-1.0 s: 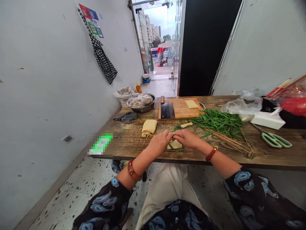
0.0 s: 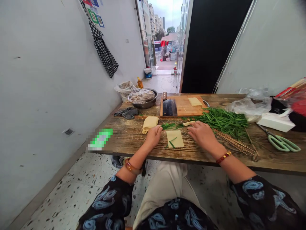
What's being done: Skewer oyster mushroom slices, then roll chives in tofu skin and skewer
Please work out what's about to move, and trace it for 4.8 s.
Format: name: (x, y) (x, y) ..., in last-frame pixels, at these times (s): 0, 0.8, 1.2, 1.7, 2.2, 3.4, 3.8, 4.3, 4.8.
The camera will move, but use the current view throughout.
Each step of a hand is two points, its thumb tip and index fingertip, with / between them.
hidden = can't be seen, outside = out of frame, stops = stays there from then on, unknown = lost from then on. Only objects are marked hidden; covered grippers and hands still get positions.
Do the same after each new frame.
small bunch of green chives: (169, 126) (169, 126) (172, 131) (179, 141) hidden (178, 144) stops
left hand: (162, 127)/(162, 134) (163, 128)/(162, 134) (166, 132)/(165, 139) (176, 141)/(176, 145) (177, 146)/(178, 144) (176, 143)/(177, 147) (177, 149)/(178, 147) (173, 143)/(175, 146) (177, 146)/(176, 146)
right hand: (188, 133)/(187, 132) (175, 138)/(175, 143) (180, 142)/(177, 142) (179, 142)/(174, 139) (180, 144)/(179, 147) (180, 143)/(179, 144) (181, 144)/(181, 148) (181, 149)/(180, 146) (180, 142)/(180, 145)

